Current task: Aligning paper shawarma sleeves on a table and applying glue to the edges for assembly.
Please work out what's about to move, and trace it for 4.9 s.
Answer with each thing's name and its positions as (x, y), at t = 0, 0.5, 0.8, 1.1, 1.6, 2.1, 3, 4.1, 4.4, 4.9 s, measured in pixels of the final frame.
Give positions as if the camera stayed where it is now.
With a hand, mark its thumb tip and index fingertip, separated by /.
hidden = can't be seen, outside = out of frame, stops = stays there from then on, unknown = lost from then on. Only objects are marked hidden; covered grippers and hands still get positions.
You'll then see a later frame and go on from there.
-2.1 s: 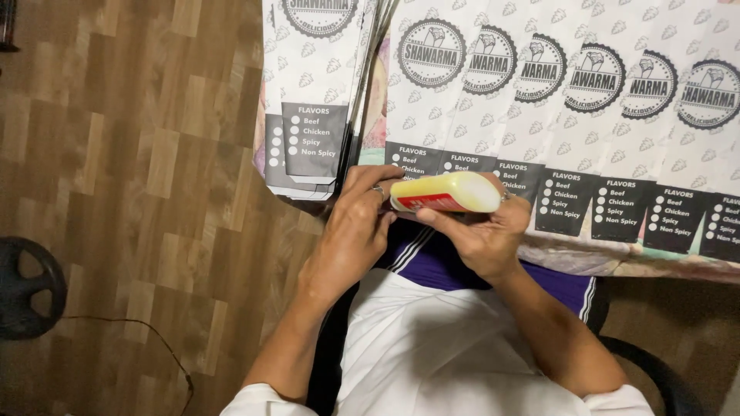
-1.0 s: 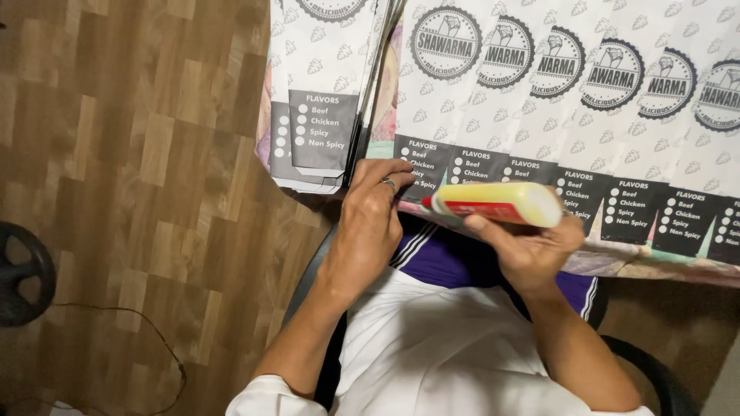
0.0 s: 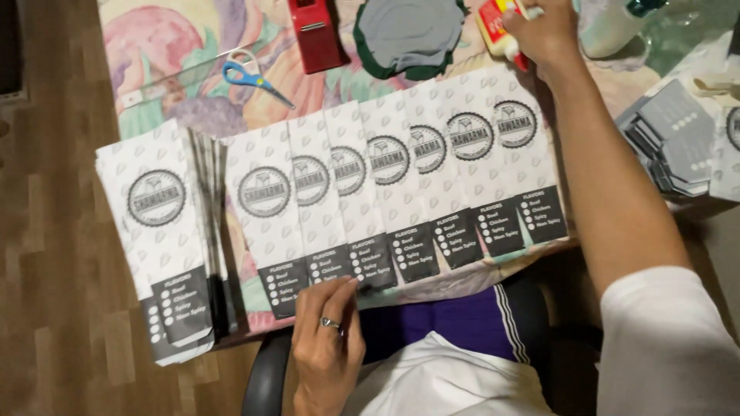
white glue bottle with red tip: (499, 28) (534, 42) (534, 42) (534, 42) (534, 42) (534, 42) (534, 42) (534, 42) hidden hidden
paper shawarma sleeve: (523, 146) (523, 146) (526, 145) (521, 150) (519, 152) (516, 153) (521, 150) (534, 149) (538, 143) (538, 143)
left hand: (348, 293)/(354, 281) (519, 275)/(495, 287) (575, 237)/(564, 226) (564, 242)/(558, 228) (555, 242)/(546, 242) (539, 243)/(532, 248) (539, 244)/(534, 232) (553, 249)/(551, 232) (505, 253)/(511, 237) (508, 254)/(504, 251)
right hand: (507, 20)/(522, 14) (574, 178)/(576, 159) (571, 236)/(566, 220) (576, 236)/(574, 228) (578, 229)/(574, 227) (570, 225)/(580, 220) (577, 215)/(578, 213) (575, 225)/(563, 211) (536, 243)/(536, 225) (527, 248)/(525, 247)

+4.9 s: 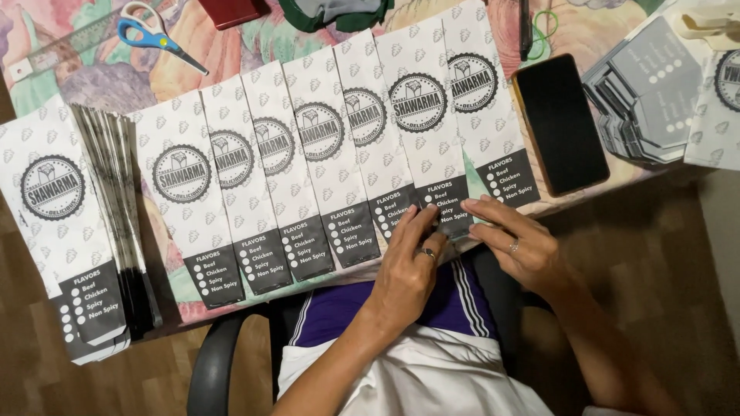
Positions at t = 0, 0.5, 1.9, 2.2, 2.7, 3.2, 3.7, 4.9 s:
left hand: (443, 236)/(440, 233) (440, 229)/(434, 237) (431, 244)/(440, 228) (394, 253)/(393, 239) (398, 251)/(394, 245) (403, 246)/(395, 250) (400, 240)/(387, 245) (378, 255)/(385, 246)
right hand: (464, 229)/(461, 228) (460, 220)/(471, 224) (466, 209)/(466, 208) (437, 232)/(438, 207) (416, 246)/(412, 235) (423, 237)/(423, 238) (405, 231)/(421, 219) (421, 230)/(410, 221)

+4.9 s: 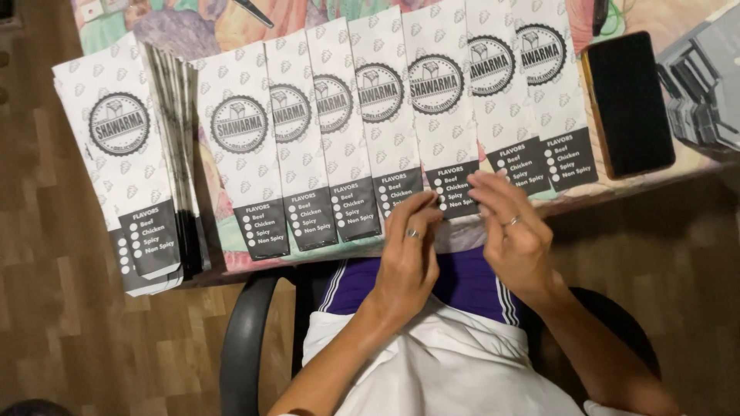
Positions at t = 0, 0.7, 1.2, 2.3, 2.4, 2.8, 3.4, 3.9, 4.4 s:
paper shawarma sleeve: (340, 129) (340, 129) (340, 129) (340, 129) (340, 129) (340, 129) (365, 121) (372, 123) (374, 123)
paper shawarma sleeve: (385, 119) (388, 121) (394, 119) (388, 121) (387, 121) (382, 124) (419, 105) (406, 101) (406, 101)
paper shawarma sleeve: (441, 111) (453, 98) (453, 98) (453, 98) (453, 98) (453, 98) hidden hidden hidden
left hand: (429, 221)/(440, 211) (406, 230)/(402, 223) (411, 225)/(406, 225) (419, 216)/(403, 210) (412, 220)/(403, 211) (399, 225)/(403, 215) (429, 235)/(404, 194) (386, 239)/(390, 230) (385, 231)/(381, 227)
right hand: (477, 199)/(467, 189) (426, 226)/(423, 213) (436, 215)/(436, 216) (430, 206)/(439, 205) (431, 206)/(440, 206) (438, 204)/(437, 201) (438, 214)/(437, 190) (409, 230)/(407, 219) (410, 222)/(411, 223)

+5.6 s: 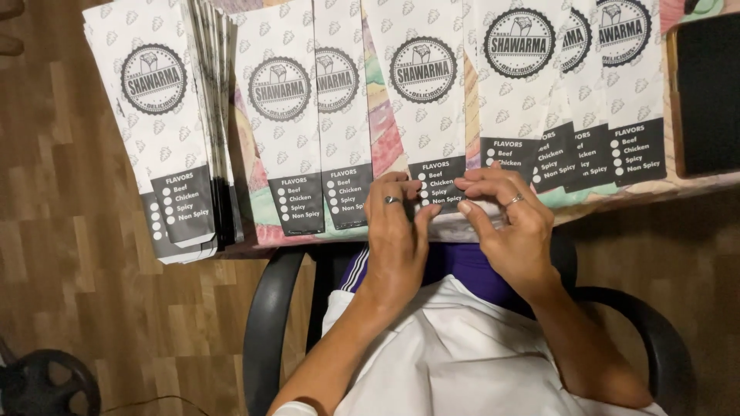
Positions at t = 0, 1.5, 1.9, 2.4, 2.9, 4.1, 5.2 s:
paper shawarma sleeve: (283, 118) (283, 118) (283, 118) (283, 118) (283, 118) (281, 121) (369, 113)
paper shawarma sleeve: (341, 109) (410, 98) (407, 101) (407, 101) (407, 101) (414, 99) (457, 86)
paper shawarma sleeve: (428, 99) (492, 88) stops
left hand: (442, 205)/(418, 197) (418, 226)/(414, 207) (415, 224)/(413, 221) (413, 211)/(405, 218) (403, 212)/(397, 210) (347, 183)/(314, 159) (393, 229)/(393, 223)
right hand: (457, 197)/(465, 194) (430, 222)/(428, 205) (433, 220)/(432, 215) (436, 205)/(444, 213) (436, 202)/(445, 202) (442, 204)/(431, 194) (412, 226)/(412, 220)

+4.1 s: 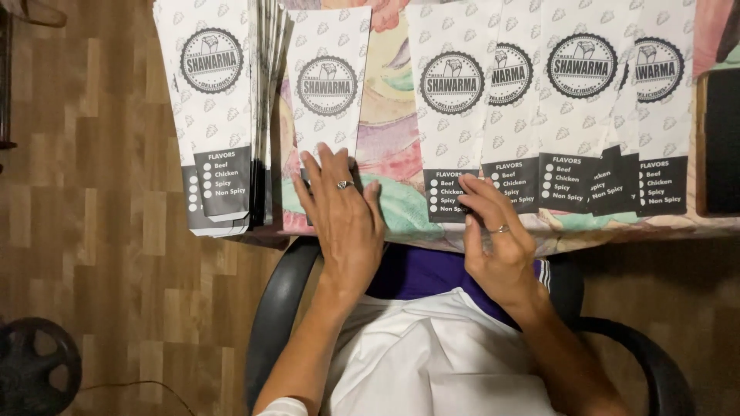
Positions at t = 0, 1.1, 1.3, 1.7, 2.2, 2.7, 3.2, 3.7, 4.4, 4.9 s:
paper shawarma sleeve: (327, 113) (418, 114) (418, 112) (419, 114) (417, 113) (420, 111) (431, 103) (462, 41) stops
paper shawarma sleeve: (451, 110) (492, 103) stops
left hand: (378, 181)/(350, 154) (416, 230)/(417, 224) (414, 226)/(414, 222) (413, 217)/(406, 224) (409, 213)/(398, 211) (404, 211)/(401, 205) (407, 191)/(416, 177) outside outside outside
right hand: (468, 211)/(459, 199) (435, 229)/(436, 223) (437, 224)/(438, 221) (437, 214)/(448, 223) (439, 208)/(449, 209) (440, 210)/(449, 206) (477, 186)/(480, 165) outside outside outside

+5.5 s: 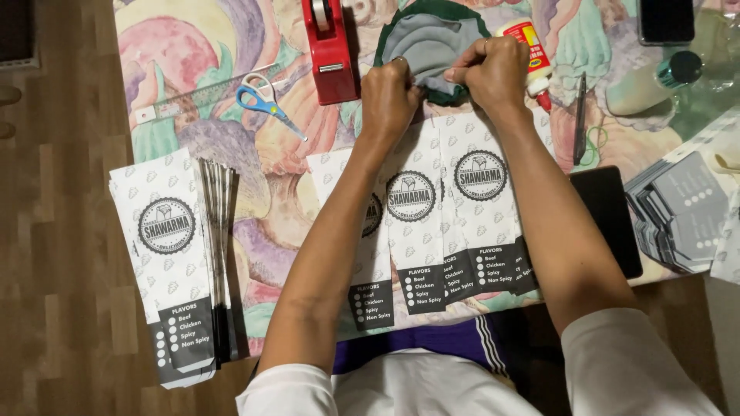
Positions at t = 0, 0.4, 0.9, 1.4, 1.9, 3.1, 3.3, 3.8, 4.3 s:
paper shawarma sleeve: (369, 236) (369, 236) (362, 249) (372, 225) (361, 251) (352, 246) (355, 246) (365, 247) (372, 250)
paper shawarma sleeve: (414, 217) (414, 217) (414, 217) (410, 225) (405, 233) hidden hidden hidden hidden
paper shawarma sleeve: (484, 196) (484, 196) (484, 196) (423, 224) hidden hidden hidden hidden hidden
paper shawarma sleeve: (539, 193) (539, 192) (540, 191) (486, 198) (453, 215) hidden hidden hidden hidden
gray and green cloth: (434, 51) (431, 59) (432, 69) stops
left hand: (408, 86)/(409, 87) (399, 103)/(414, 88) (376, 246)/(343, 244) (416, 268)/(368, 219) (377, 245)/(339, 219) (381, 227)/(367, 212) (377, 224)/(359, 215) (382, 223)/(364, 215) (367, 241)/(361, 212)
right hand: (442, 71)/(456, 67) (469, 77)/(457, 63) (485, 236)/(529, 191) (452, 245)/(500, 200) (457, 245)/(476, 203) (446, 249)/(430, 248) (455, 257)/(449, 249) (466, 252)/(466, 248) (453, 277)/(468, 236)

